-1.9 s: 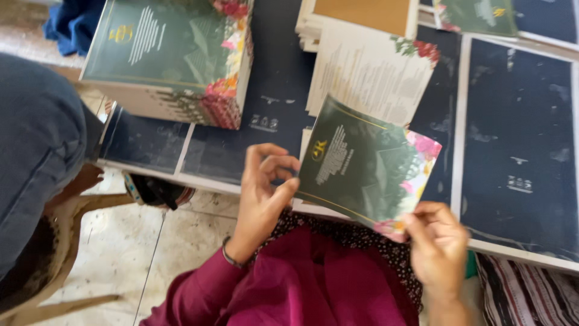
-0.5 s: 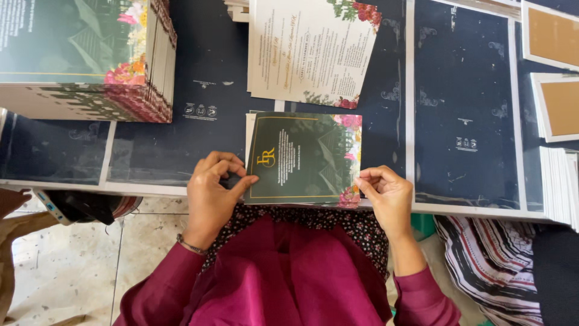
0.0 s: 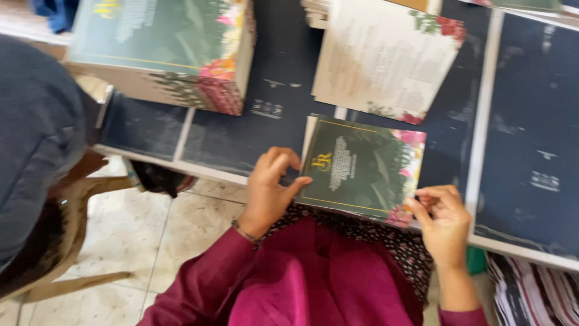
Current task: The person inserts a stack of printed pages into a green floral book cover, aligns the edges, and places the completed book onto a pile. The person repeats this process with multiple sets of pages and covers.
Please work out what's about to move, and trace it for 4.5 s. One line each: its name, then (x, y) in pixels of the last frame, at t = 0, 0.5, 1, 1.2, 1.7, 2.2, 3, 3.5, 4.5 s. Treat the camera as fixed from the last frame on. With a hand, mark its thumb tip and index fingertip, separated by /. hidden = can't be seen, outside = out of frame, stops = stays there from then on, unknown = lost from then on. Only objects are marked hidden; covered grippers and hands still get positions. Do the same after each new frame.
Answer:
green floral cover sheet: hidden hidden hidden hidden hidden hidden hidden outside (499, 54)
printed page with brown board backing: (385, 59) (385, 59) (385, 59) (385, 59) (385, 59) (382, 61) (364, 173) stops
left hand: (314, 179)/(297, 169) (311, 156)/(315, 134) (310, 161)/(317, 131) (312, 160)/(319, 135) (308, 162)/(310, 132) (315, 202)/(319, 152) (305, 164)/(309, 140) (312, 152)/(311, 136) (348, 145)/(352, 117)
right hand: (409, 199)/(417, 193) (410, 201)/(408, 180) (409, 204)/(409, 162) (412, 206)/(410, 167) (410, 203)/(409, 164) (406, 61)/(425, 26) (354, 232)/(368, 211) (505, 43)/(510, 30) (514, 106)/(507, 108)

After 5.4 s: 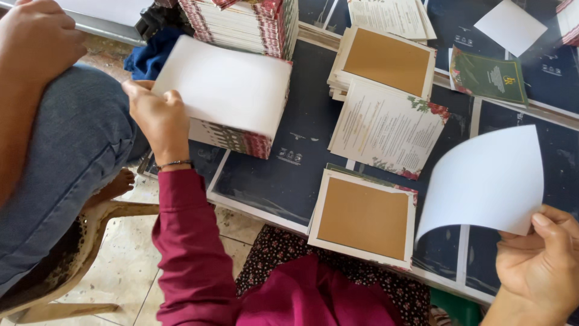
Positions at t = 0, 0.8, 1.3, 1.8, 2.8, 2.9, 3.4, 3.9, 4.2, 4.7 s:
green floral cover sheet: (484, 181) (401, 173) (385, 199) (376, 216) (371, 217) (370, 216) (368, 214) stops
left hand: (171, 93)/(152, 79) (363, 178)/(356, 174) (326, 199)/(314, 197) (322, 223)/(313, 222) (327, 227)/(314, 221) (326, 226)/(314, 221) (325, 226)/(318, 209) (325, 211)/(328, 184) (324, 212)/(328, 183) (330, 208)/(331, 179)
right hand: (539, 219)/(532, 216) (444, 222)/(439, 216) (422, 252)/(428, 246) (421, 257)/(424, 252) (406, 254)/(414, 251) (405, 254)/(413, 251) (410, 256)/(416, 240) (406, 258)/(409, 222) (407, 259)/(409, 226) (410, 138)/(420, 116)

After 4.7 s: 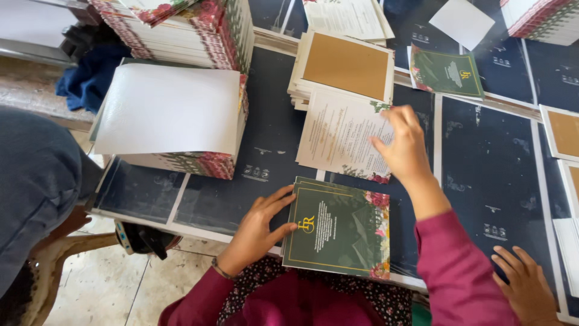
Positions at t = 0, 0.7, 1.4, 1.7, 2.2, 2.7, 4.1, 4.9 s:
green floral cover sheet: (170, 110) (173, 108) (315, 151) (335, 208) (367, 217) (352, 226) (346, 230) (340, 230)
printed page with brown board backing: (346, 134) (342, 166) (344, 293) (344, 293) (344, 293) hidden hidden hidden
left hand: (297, 228)/(296, 196) (169, 150)/(164, 147) (286, 164)/(276, 163) (321, 187)/(316, 182) (312, 222)/(291, 197) (297, 241)/(289, 239) (297, 241)/(292, 228) (300, 218)/(300, 194)
right hand: (373, 143)/(380, 122) (386, 176)/(381, 173) (378, 251)/(405, 224) (412, 239)/(429, 230) (416, 255)/(419, 256) (401, 259)/(404, 259) (390, 258)/(397, 251) (391, 258)/(389, 240)

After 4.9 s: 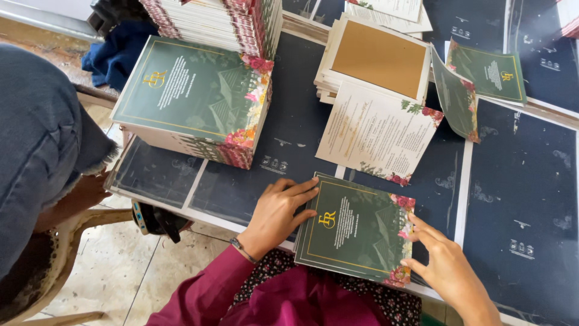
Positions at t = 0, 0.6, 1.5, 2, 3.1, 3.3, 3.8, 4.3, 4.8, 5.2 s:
green floral cover sheet: (455, 93) (455, 93) (455, 93) (452, 94) (365, 204) (357, 197) (374, 198) (385, 243) (373, 213) (361, 224)
green floral cover sheet: hidden hidden hidden hidden (464, 229) (477, 252) stops
printed page with brown board backing: (377, 132) (374, 129) (377, 234) (376, 252) (376, 252) (376, 252) (376, 252) (376, 252) (376, 252) hidden
left hand: (315, 214)/(318, 189) (294, 207)/(296, 199) (325, 273)/(305, 199) (323, 249)/(307, 197) (324, 228)/(325, 225) (313, 219)/(313, 217) (344, 229)/(348, 226) (338, 236)/(326, 217) (311, 220)/(302, 222) (311, 241)/(301, 239)
right hand: (406, 263)/(406, 244) (392, 130)/(404, 104) (385, 270)/(411, 250) (444, 141)/(452, 140) (515, 264)/(519, 261) (540, 298)/(545, 293) (420, 259)/(425, 258) (442, 272)/(450, 271) (410, 266)/(422, 270) (409, 264)/(422, 260)

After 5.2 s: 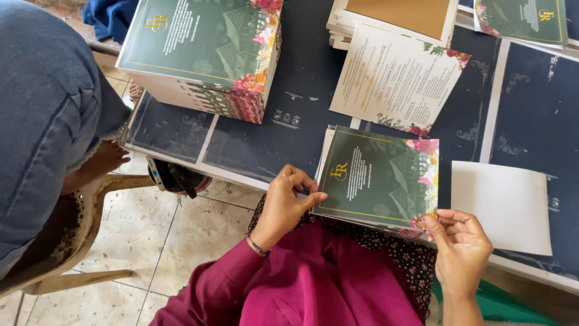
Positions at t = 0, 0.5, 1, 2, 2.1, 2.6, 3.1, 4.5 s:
green floral cover sheet: (499, 206) (499, 206) (499, 206) (499, 206) (499, 206) (499, 206) (499, 206) (506, 244)
printed page with brown board backing: (396, 80) (396, 80) (396, 80) (396, 80) (396, 80) (396, 80) (388, 83) (384, 187)
left hand: (326, 196)/(316, 194) (327, 198)/(316, 196) (322, 202)/(310, 196) (322, 187)/(322, 167) (323, 174)/(324, 152) (323, 166)/(326, 142) (302, 149)/(305, 139) (351, 173)/(353, 153)
right hand: (426, 217)/(440, 213) (423, 221)/(427, 220) (414, 225)/(420, 214) (415, 226)/(417, 201) (414, 227)/(418, 206) (412, 196)/(420, 180) (413, 77)/(429, 48) (578, 230)/outside

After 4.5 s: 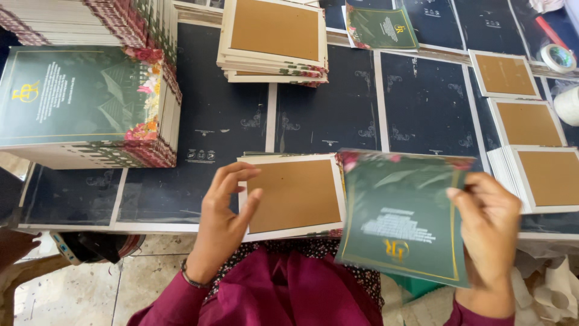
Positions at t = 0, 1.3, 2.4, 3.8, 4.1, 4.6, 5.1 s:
green floral cover sheet: (404, 217) (312, 177) (302, 195) (295, 197) stops
left hand: (258, 191)/(259, 172) (261, 213)/(245, 203) (252, 217)/(243, 218) (250, 201)/(244, 172) (247, 197)/(244, 170) (248, 173)/(241, 152) (226, 36)/(228, 51)
right hand: (451, 190)/(452, 190) (365, 215)/(369, 211) (352, 222)/(357, 214) (351, 226)/(341, 191) (343, 215)/(339, 189) (321, 92)/(339, 69) (317, 45)/(321, 61)

